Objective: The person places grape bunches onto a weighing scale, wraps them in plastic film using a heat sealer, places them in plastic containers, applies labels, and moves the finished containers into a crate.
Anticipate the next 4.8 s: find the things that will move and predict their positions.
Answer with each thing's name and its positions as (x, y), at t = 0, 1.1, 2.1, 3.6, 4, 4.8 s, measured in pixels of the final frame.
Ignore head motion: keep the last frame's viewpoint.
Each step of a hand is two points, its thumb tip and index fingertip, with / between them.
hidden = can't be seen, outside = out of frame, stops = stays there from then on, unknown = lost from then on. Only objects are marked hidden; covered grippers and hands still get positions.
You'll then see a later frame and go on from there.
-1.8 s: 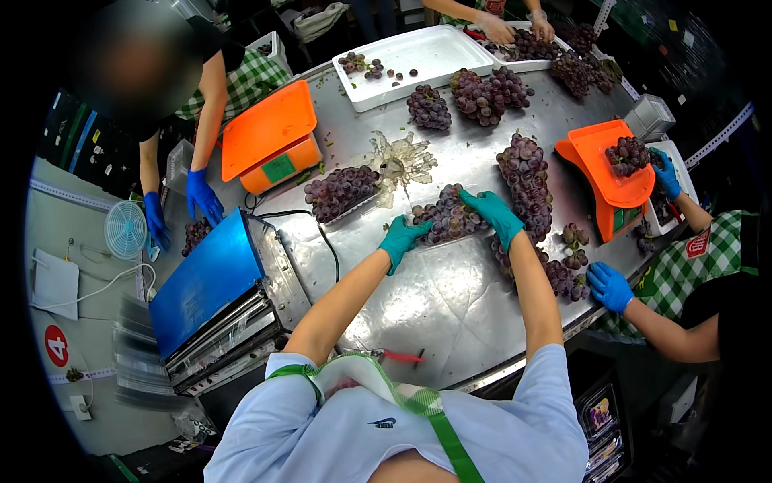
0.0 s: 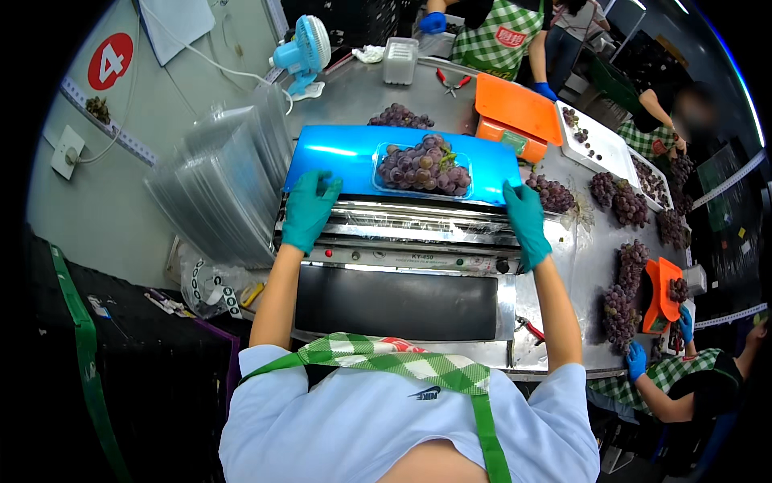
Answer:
tray of purple grapes with green stem: (422, 169) (422, 169) (428, 168) (419, 276) (432, 292) (435, 289)
sheet of clear plastic film: (413, 220) (428, 224) (422, 179) (416, 265) (421, 277) (428, 273)
left hand: (343, 181)/(330, 174) (287, 198)/(293, 215) (370, 163)/(375, 165) (341, 249)/(359, 248) (349, 247)/(388, 241) (409, 309)/(392, 267)
right hand: (502, 182)/(505, 191) (564, 236)/(548, 243) (472, 175)/(472, 177) (469, 243)/(455, 262) (492, 246)/(454, 240) (435, 269)/(430, 243)

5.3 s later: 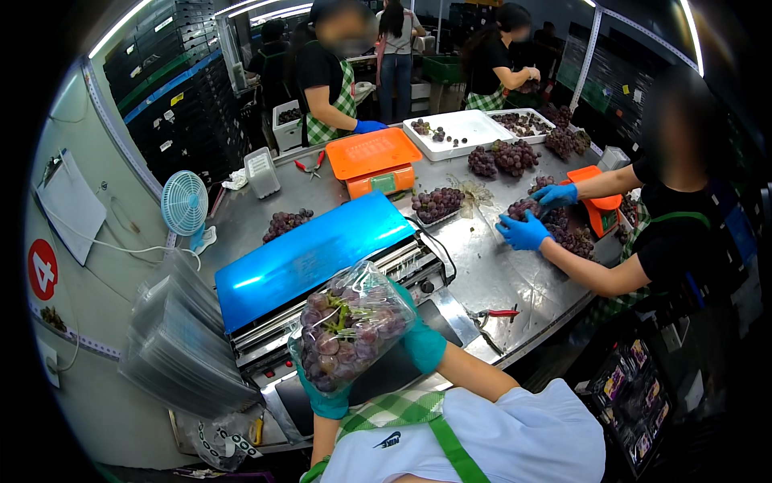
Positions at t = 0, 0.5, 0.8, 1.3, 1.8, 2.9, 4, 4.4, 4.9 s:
tray of purple grapes with green stem: (351, 327) (341, 327) (334, 332) (330, 335) (342, 333) (480, 303) (477, 301) (477, 300) (419, 328)
sheet of clear plastic film: (353, 324) (345, 324) (338, 329) (333, 331) (345, 331) (483, 300) (480, 298) (480, 298) (421, 325)
right hand: (373, 299)/(357, 295) (371, 274)/(351, 266) (362, 278)/(335, 279) (360, 279)/(335, 285) (373, 282)/(355, 279) (533, 264)/(499, 264) (517, 254)/(489, 255) (517, 254)/(487, 257) (451, 278)/(427, 276)

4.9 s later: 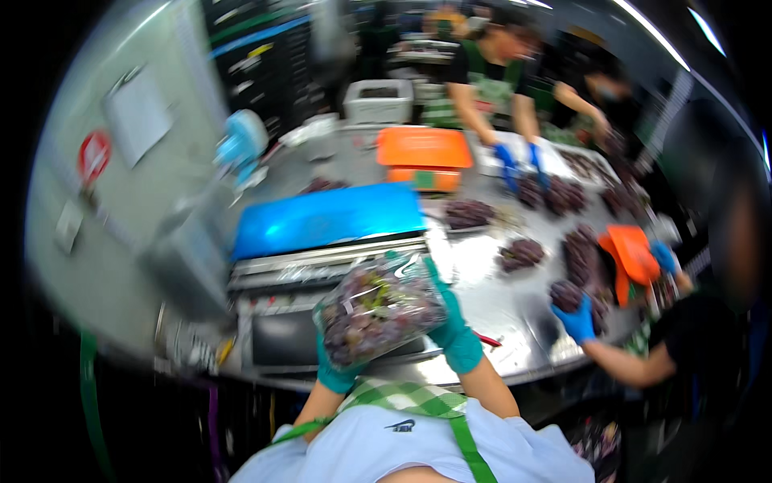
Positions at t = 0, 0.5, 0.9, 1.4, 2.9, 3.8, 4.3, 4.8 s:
tray of purple grapes with green stem: (380, 310) (258, 355) (224, 376) (216, 367) (316, 304) (332, 317) (330, 325) (349, 323)
clear labeled clamshell container: hidden hidden hidden (185, 217) (336, 279) (336, 287) (331, 293) (337, 294)
sheet of clear plastic film: (382, 308) (259, 351) (226, 372) (217, 363) (319, 301) (334, 315) (331, 322) (348, 322)
left hand: (379, 333)/(359, 305) (254, 365)/(229, 351) (231, 367)/(214, 355) (211, 354)/(195, 342) (312, 319)/(301, 295) (288, 316)/(290, 317) (290, 316)/(290, 318) (299, 321)/(300, 317)
right hand: (425, 277)/(408, 268) (191, 236)/(184, 224) (170, 246)/(173, 246) (168, 231)/(170, 230) (367, 266)/(356, 256) (375, 309)/(370, 283) (359, 305)/(377, 284) (367, 306)/(387, 289)

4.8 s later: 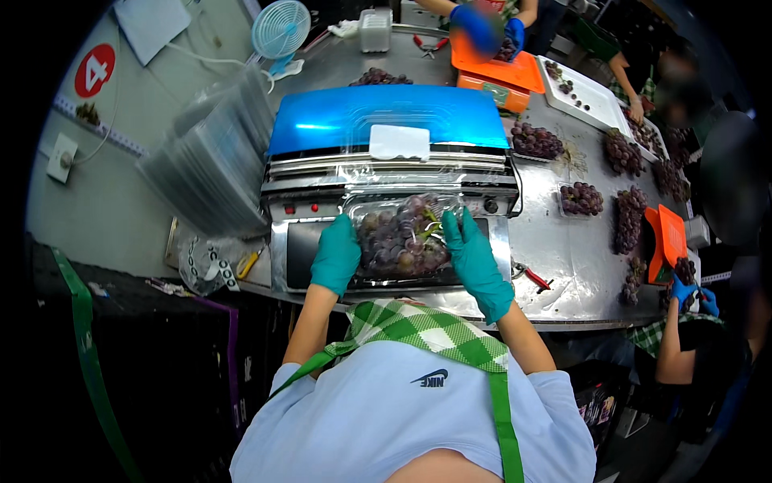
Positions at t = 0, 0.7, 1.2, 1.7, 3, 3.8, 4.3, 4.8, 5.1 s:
tray of purple grapes with green stem: (404, 239) (403, 239) (401, 246) (403, 243) (403, 239) outside outside outside hidden
clear labeled clamshell container: (402, 205) (404, 204) (404, 212) (414, 205) (417, 248) outside outside outside outside
left hand: (348, 234)/(350, 229) (358, 234)/(360, 230) (349, 225)/(354, 201) (344, 248)/(341, 231) (349, 281)/(348, 282) (502, 480)/(500, 479) outside (488, 467)/(484, 464) (496, 449)/(491, 444)
right hand: (442, 225)/(461, 206) (437, 233)/(446, 206) (445, 230)/(436, 212) (460, 150)/(478, 145) (457, 284)/(458, 282) outside outside outside outside

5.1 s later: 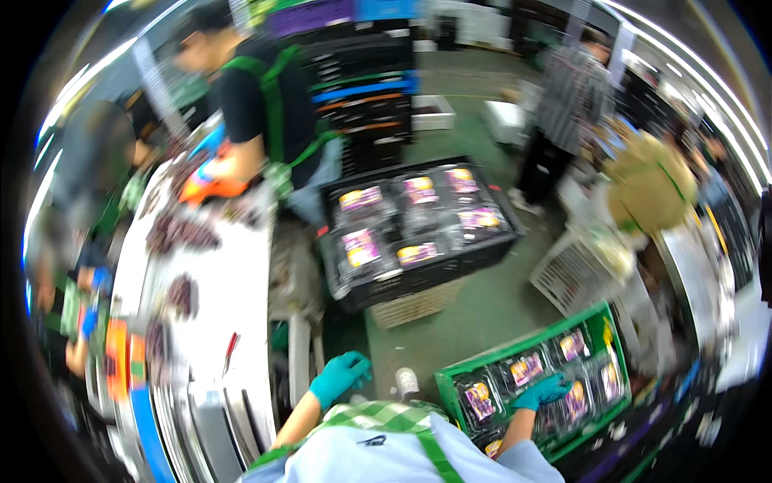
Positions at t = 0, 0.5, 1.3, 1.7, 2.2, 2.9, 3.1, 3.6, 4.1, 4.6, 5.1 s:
tray of purple grapes: (182, 296) (182, 296) (182, 296) (182, 296) (194, 301) (141, 365) (140, 416) (160, 449) (153, 451) stops
sheet of clear plastic film: hidden hidden hidden hidden hidden hidden hidden (156, 468) (156, 468) (164, 462) (139, 477)
left hand: (369, 363)/(370, 365) (285, 391)/(290, 391) (199, 322)/(197, 326) (190, 317)/(190, 329) (193, 321)/(192, 329) (138, 385)/(141, 396) (138, 434)/(142, 442) (162, 468)/(167, 474) outside outside outside
right hand: (559, 376)/(562, 380) (318, 301)/(322, 293) (206, 266)/(208, 268) (182, 262)/(188, 261) (187, 279)/(200, 279) (129, 334)/(146, 342) (124, 385)/(139, 392) (140, 426)/(155, 418) (143, 398)/(146, 393) (165, 401)/(169, 389) (137, 391)/(145, 399)

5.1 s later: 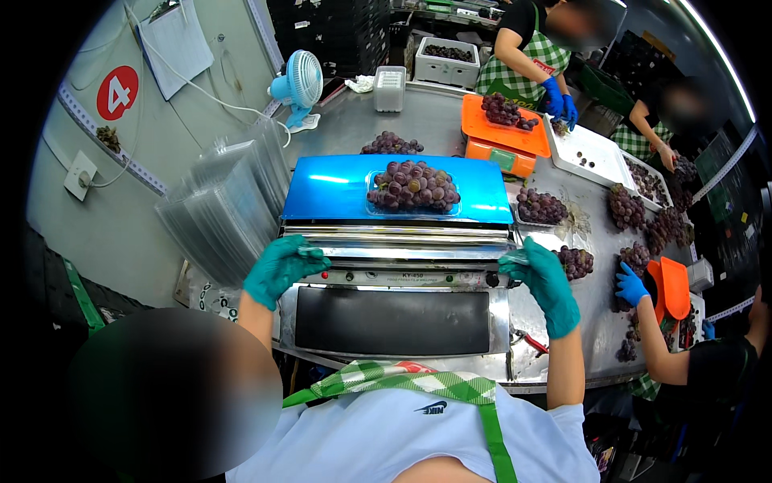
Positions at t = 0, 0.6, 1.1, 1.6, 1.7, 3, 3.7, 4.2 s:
tray of purple grapes: (413, 188) (413, 188) (417, 191) (418, 204) (418, 222) (277, 343) (242, 378) hidden
clear labeled clamshell container: hidden hidden hidden hidden hidden hidden (222, 166) (208, 122)
sheet of clear plastic film: (413, 251) (415, 183) (421, 189) (428, 202) (430, 219) (261, 348) (240, 373) hidden
left hand: (297, 238)/(304, 243) (363, 172)/(368, 156) (367, 191)/(373, 193) (364, 186)/(373, 193) (356, 205)/(364, 214) (294, 345)/(266, 331) (263, 373)/(239, 371) unknown
right hand: (530, 242)/(515, 247) (472, 172)/(474, 168) (465, 185)/(462, 198) (464, 180)/(452, 201) (469, 195)/(455, 218) (291, 264)/(279, 304) (210, 192)/(212, 191) (229, 157)/(227, 159)

